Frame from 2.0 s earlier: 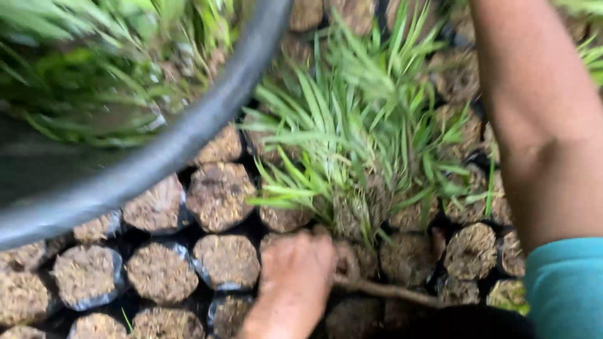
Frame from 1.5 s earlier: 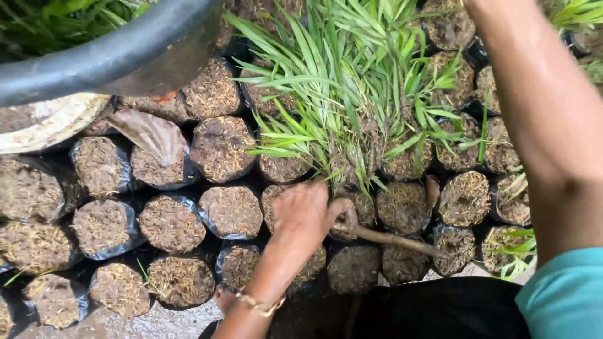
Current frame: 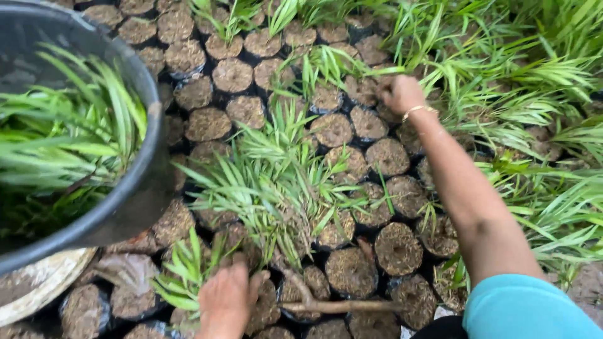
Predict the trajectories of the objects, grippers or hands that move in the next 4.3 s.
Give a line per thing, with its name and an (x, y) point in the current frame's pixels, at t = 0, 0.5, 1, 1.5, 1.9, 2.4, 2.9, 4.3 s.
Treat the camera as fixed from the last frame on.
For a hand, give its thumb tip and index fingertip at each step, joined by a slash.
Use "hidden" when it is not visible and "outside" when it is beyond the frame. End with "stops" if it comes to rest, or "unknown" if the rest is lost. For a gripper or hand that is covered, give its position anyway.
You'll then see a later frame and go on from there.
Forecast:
green leafy cutting: (415, 71) (396, 82) (411, 77) hidden hidden hidden hidden hidden
green leafy cutting: (188, 273) (188, 273) (188, 273) (219, 265) (205, 265) (206, 239) (325, 124) (359, 99)
left hand: (267, 273)/(244, 268) (263, 259)/(239, 248) (257, 254)/(238, 246) (221, 266)/(205, 274) (194, 328)/(208, 278) (238, 266)/(232, 250) (234, 242)/(211, 230) (256, 214)/(261, 202)
right hand: (385, 92)/(380, 96) (355, 87)/(367, 93) (368, 86)/(370, 89) (378, 81)/(381, 88) (320, 143)/(297, 134) (268, 236)/(245, 223) (346, 86)/(341, 108) (322, 129)/(314, 110)

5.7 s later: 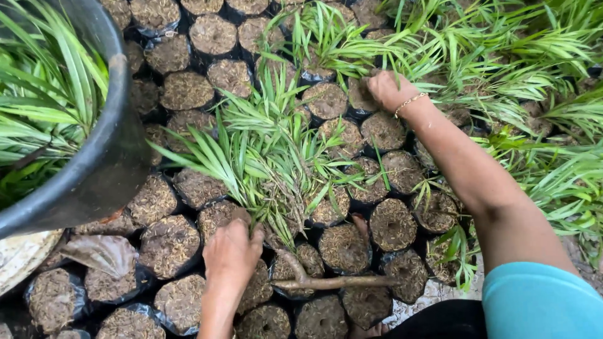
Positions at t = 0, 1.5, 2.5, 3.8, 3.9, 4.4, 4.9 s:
green leafy cutting: (405, 66) hidden (416, 75) hidden hidden hidden hidden
green leafy cutting: hidden hidden (432, 123) (383, 118) (385, 120) (424, 122) (424, 122)
green leafy cutting: hidden hidden hidden hidden hidden (227, 194) (273, 189)
left hand: (260, 229)/(253, 238) (258, 251)/(267, 249) (231, 212)/(198, 196) (256, 221)/(239, 237) (271, 225)/(247, 237) (232, 221)/(227, 233) (253, 190)/(248, 177)
right hand: (387, 88)/(381, 84) (321, 210)/(290, 161) (409, 136)/(395, 129) (408, 132)/(385, 113) (396, 137)/(381, 119) (387, 136)/(390, 133) (297, 198)/(290, 172)

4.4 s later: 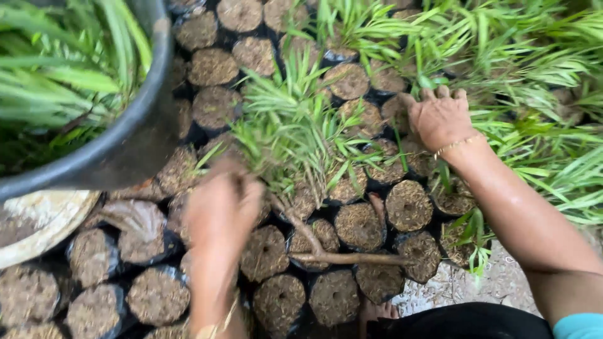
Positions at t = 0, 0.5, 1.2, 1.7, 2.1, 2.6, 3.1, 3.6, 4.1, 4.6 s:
green leafy cutting: (254, 155) (299, 147) (340, 26) (343, 41) (335, 28) stops
green leafy cutting: hidden hidden hidden hidden (307, 147) (415, 47) (399, 49) (406, 32) hidden hidden
green leafy cutting: hidden hidden hidden hidden hidden hidden (301, 144) (317, 143) (388, 65) (379, 72)
left hand: (257, 182)/(251, 195) (280, 149)/(277, 136) (269, 118)/(247, 102) (276, 181)/(294, 157) (273, 134)/(270, 122) (322, 155)/(332, 131) (278, 157)/(278, 144) (294, 145)/(283, 139) (256, 167)/(249, 153) (212, 199)/(212, 209)
right hand: (407, 114)/(411, 113) (321, 158)/(316, 133) (307, 49)/(308, 51) (304, 52)/(307, 58) (334, 44)/(313, 10) (366, 84)/(364, 83) (349, 88)/(347, 77) (356, 75)/(342, 79) (323, 91)/(332, 83) (321, 87)/(333, 93)

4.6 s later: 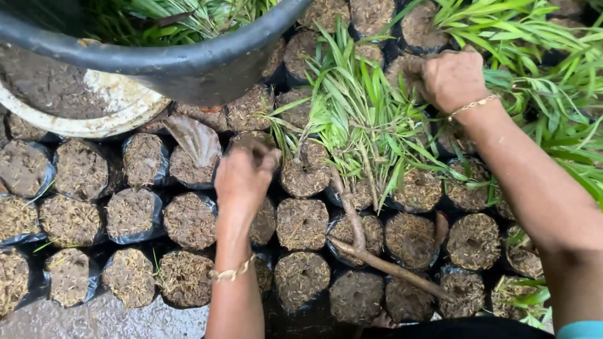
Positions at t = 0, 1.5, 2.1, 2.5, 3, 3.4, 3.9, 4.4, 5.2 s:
bunch of green cuttings: (358, 118) (343, 103) stops
green leafy cutting: (509, 85) (479, 83) stops
green leafy cutting: hidden hidden hidden (395, 131) outside outside (583, 204) (520, 168) (504, 151)
left hand: (276, 154)/(272, 163) (410, 171)/(413, 148) (339, 124)/(344, 121) (359, 145)/(377, 136) outside (476, 226)/(480, 180) (461, 219)/(452, 189) (479, 201)/(472, 181) (456, 139)/(458, 125)
right hand: (427, 77)/(437, 89) (474, 140)/(475, 134) (473, 135)/(458, 122) (485, 141)/(469, 121) outside/(575, 226) outside (581, 231)/(572, 211) (511, 206)/(516, 207) (464, 172)/(461, 179)

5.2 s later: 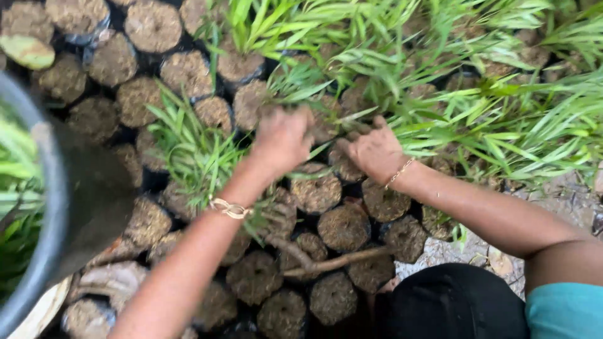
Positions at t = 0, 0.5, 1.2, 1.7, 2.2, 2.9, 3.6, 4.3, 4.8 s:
bunch of green cuttings: (198, 155) (214, 167) (174, 275) (190, 245) stops
green leafy cutting: hidden hidden hidden outside outside (436, 169) (393, 198) (426, 325) hidden
green leafy cutting: hidden hidden hidden hidden hidden hidden (210, 321) outside (442, 217)
left hand: (313, 142)/(309, 127) (209, 254)/(197, 249) (158, 303)/(153, 296) (121, 323)/outside (202, 316)/(182, 334) (217, 306)/(232, 285) (175, 317)/(215, 299) (246, 337)/(247, 337) (227, 303)/(229, 295)
right hand: (346, 149)/(350, 152) (196, 239)/(225, 157) outside/(162, 300) (174, 317)/(166, 312) (214, 285)/(196, 293) (384, 187)/(388, 165) (374, 206)/(370, 181) outside (431, 225)/(434, 223)

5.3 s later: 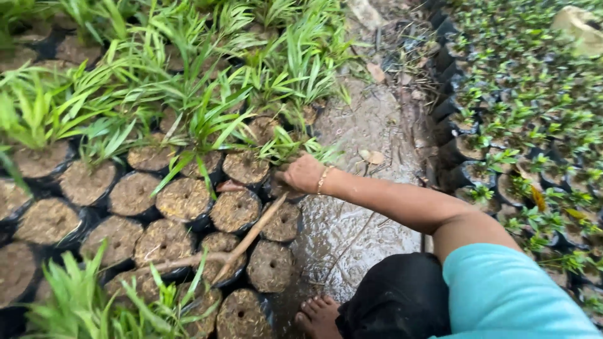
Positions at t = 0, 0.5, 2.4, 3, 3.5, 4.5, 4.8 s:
green leafy cutting: hidden hidden hidden (129, 327) (194, 148) (193, 153) (187, 159)
green leafy cutting: hidden hidden hidden hidden (164, 324) (139, 338) (169, 321)
left hand: (327, 303)/(312, 301) (138, 318)/(106, 326) outside outside outside outside outside
right hand: (281, 194)/(285, 182) (251, 184)/(238, 176) (75, 235)/(57, 214) (115, 306)/(104, 314) (180, 182)/(189, 180) (193, 196)/(194, 190) (195, 198)/(188, 194)

